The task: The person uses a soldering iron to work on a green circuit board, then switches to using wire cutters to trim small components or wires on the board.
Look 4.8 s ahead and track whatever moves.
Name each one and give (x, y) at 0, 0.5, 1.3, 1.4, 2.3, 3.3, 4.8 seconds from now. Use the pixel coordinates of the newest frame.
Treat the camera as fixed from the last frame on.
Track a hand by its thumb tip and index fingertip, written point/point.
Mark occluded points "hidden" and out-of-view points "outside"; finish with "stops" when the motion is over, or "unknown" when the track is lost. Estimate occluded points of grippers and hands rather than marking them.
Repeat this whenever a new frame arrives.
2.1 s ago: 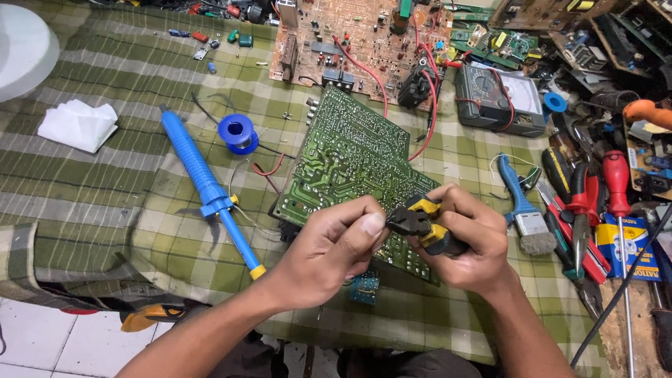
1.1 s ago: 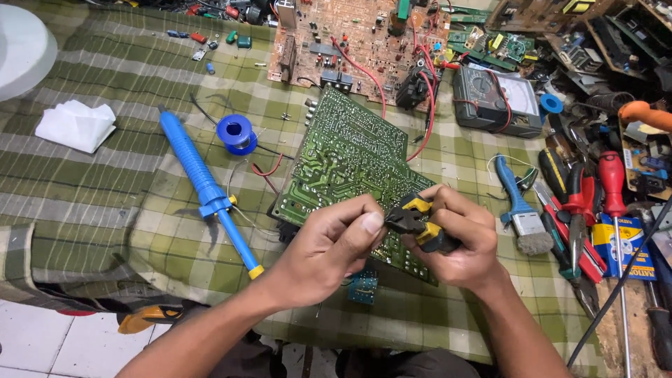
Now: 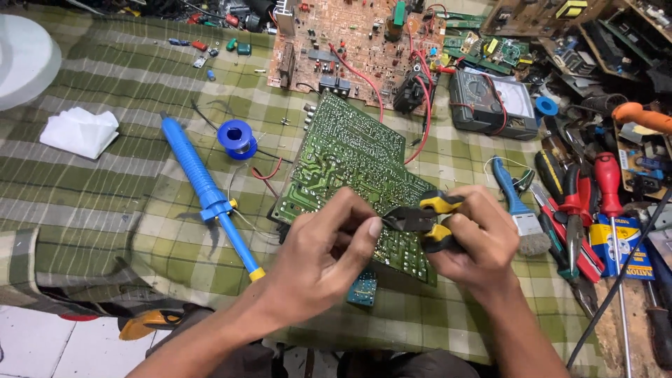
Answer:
yellow and black wire cutters: (430, 222) (415, 231) (409, 231) stops
left hand: (379, 229)/(369, 238) (378, 234)/(365, 235) (381, 236)/(359, 237) (380, 233)/(353, 243) (365, 229)/(361, 236) (365, 225)/(362, 237) (371, 228)/(363, 237)
right hand: (434, 221)/(457, 234) (398, 248)/(405, 252) (394, 252)/(405, 254) (394, 245)/(417, 250) (394, 244)/(417, 243) (395, 244)/(421, 245) (395, 238)/(415, 244)

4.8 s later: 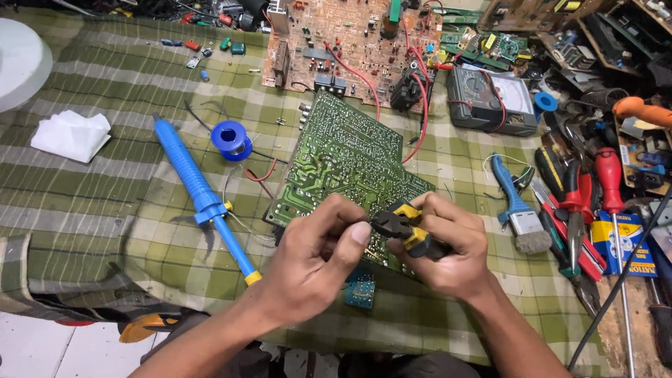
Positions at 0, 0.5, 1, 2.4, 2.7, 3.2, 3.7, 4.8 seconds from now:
yellow and black wire cutters: (407, 230) (406, 231) (414, 225) (411, 226) (407, 230) (420, 222) (408, 219) (420, 220)
short thin wire: (370, 222) (368, 222) (367, 215) (366, 207) (364, 211) (378, 209) hidden (374, 210)
left hand: (365, 232)/(359, 241) (369, 235)/(363, 243) (367, 229)/(359, 243) (369, 224)/(364, 209) (366, 229)/(365, 225) (371, 217)/(370, 207) (360, 219)/(363, 207) (369, 223)/(373, 212)
right hand: (392, 241)/(413, 247) (387, 243)/(415, 248) (413, 227)/(436, 242) (394, 246)/(416, 253) (394, 248)/(416, 255) (407, 229)/(435, 237) (395, 234)/(416, 235) (412, 227)/(435, 230)

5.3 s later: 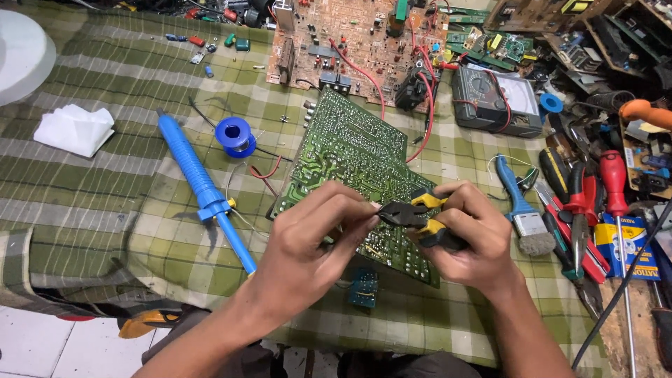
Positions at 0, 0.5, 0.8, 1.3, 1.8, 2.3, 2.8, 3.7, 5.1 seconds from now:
yellow and black wire cutters: (422, 218) (421, 224) (425, 227) (424, 227) (413, 243) (407, 238) (409, 238) (412, 255) (413, 238)
short thin wire: (378, 211) (380, 217) (383, 227) (376, 225) (374, 227) (373, 229) (371, 232) hidden (366, 225)
left hand: (376, 222)/(371, 216) (373, 228)/(370, 227) (376, 231)/(371, 232) (372, 237)/(365, 240) (370, 243)/(366, 248) (367, 240)/(360, 252) (372, 245)/(359, 260) (367, 251)/(356, 262) (364, 234)/(360, 228)
right hand: (412, 228)/(435, 229) (410, 238)/(433, 230) (412, 238)/(434, 234) (424, 231)/(441, 235) (406, 270)/(409, 264) (397, 255)/(414, 256) (398, 255)/(416, 250) (406, 280)/(415, 278) (401, 262)/(415, 252)

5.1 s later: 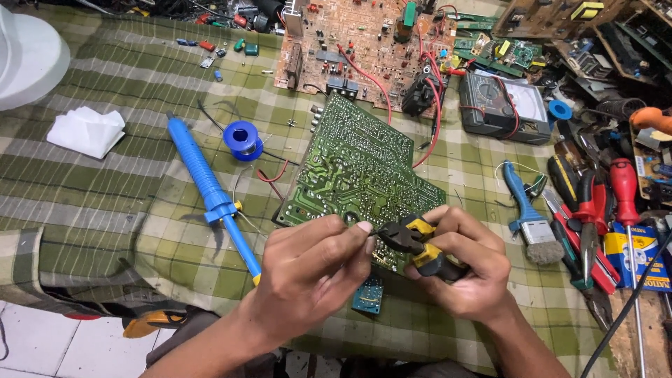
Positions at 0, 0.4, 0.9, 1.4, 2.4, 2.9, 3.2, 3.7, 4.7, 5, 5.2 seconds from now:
yellow and black wire cutters: (420, 245) (420, 243) (419, 242) (424, 244) (414, 242) (413, 244) (414, 244) (416, 244) (419, 242) (413, 246) (435, 246)
short thin wire: (373, 231) (373, 230) (373, 230) (374, 231) (374, 232) (375, 234) (376, 235) (372, 236) (370, 239) (376, 250) (380, 258)
left hand: (371, 240)/(367, 233) (370, 241)/(368, 231) (370, 240)/(367, 232) (371, 240)/(369, 230) (372, 243)/(370, 239) (375, 247)/(367, 246) (377, 249)/(368, 249) (371, 247)/(366, 248) (372, 252)/(355, 264) (366, 257)/(360, 263) (383, 270)/(379, 263)
right hand: (407, 268)/(421, 259) (407, 264)/(418, 257) (409, 266)/(420, 256) (410, 257)/(433, 259) (399, 264)/(419, 257) (398, 270)/(420, 259) (398, 267)/(421, 259) (405, 261)/(431, 253) (399, 254)/(428, 251) (407, 259)/(419, 260) (420, 248)/(444, 252)

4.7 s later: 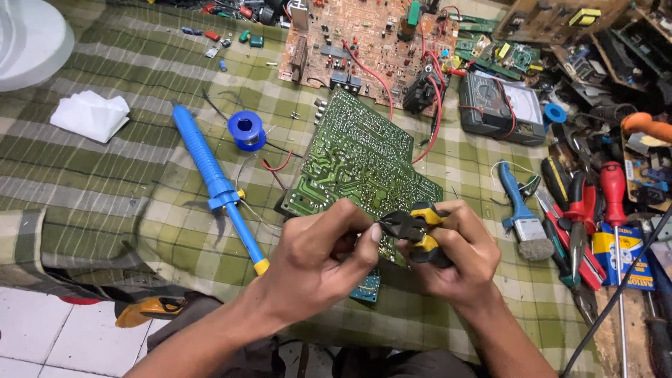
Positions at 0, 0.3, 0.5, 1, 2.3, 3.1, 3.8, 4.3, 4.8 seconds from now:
yellow and black wire cutters: (420, 231) (414, 234) (435, 234) (435, 246) (425, 253) (425, 242) (430, 240) (424, 232) (424, 237)
short thin wire: (377, 223) (383, 232) (387, 239) (399, 258) (378, 260) (376, 244) (387, 245) (378, 238) (380, 237)
left hand: (379, 234)/(362, 245) (373, 238)/(367, 244) (390, 250)/(385, 245) (392, 278)/(393, 264) (373, 267)/(362, 279) (365, 253)/(371, 245) (373, 257)/(379, 251) (367, 253)/(372, 240) (375, 251)/(378, 237)
right hand: (401, 241)/(429, 239) (409, 246)/(420, 247) (422, 236)/(444, 240) (418, 256)/(438, 251) (426, 265)/(441, 257) (408, 265)/(426, 252) (418, 259)/(428, 239) (411, 258)/(422, 236) (408, 258)/(425, 244)

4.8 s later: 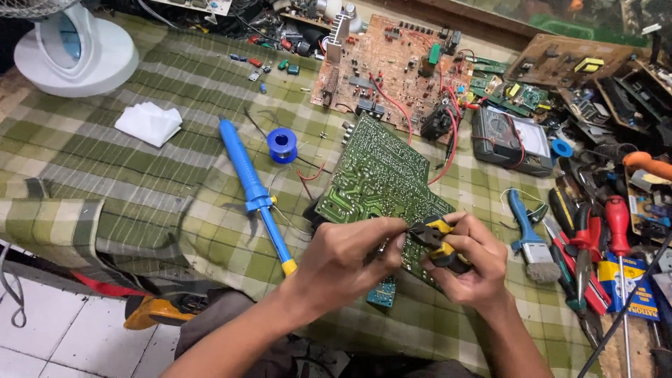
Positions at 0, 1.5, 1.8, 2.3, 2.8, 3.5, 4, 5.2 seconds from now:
yellow and black wire cutters: (440, 240) (426, 266) (441, 265) (440, 297) (416, 300) (414, 297) (413, 298) (415, 305)
short thin wire: (407, 231) hidden hidden (383, 264) (369, 261) stops
left hand: (403, 241)/(405, 231) (395, 256)/(391, 219) (398, 254)/(388, 253) (376, 274)/(377, 275) (363, 269)/(363, 262) (362, 268)/(361, 262) (362, 267)/(364, 266) (359, 266)/(358, 271)
right hand: (425, 258)/(440, 247) (442, 284)/(431, 288) (437, 290)/(449, 285) (423, 311)/(446, 319) (399, 314)/(417, 320) (397, 316)/(411, 319) (394, 312)/(420, 326) (412, 333)/(412, 332)

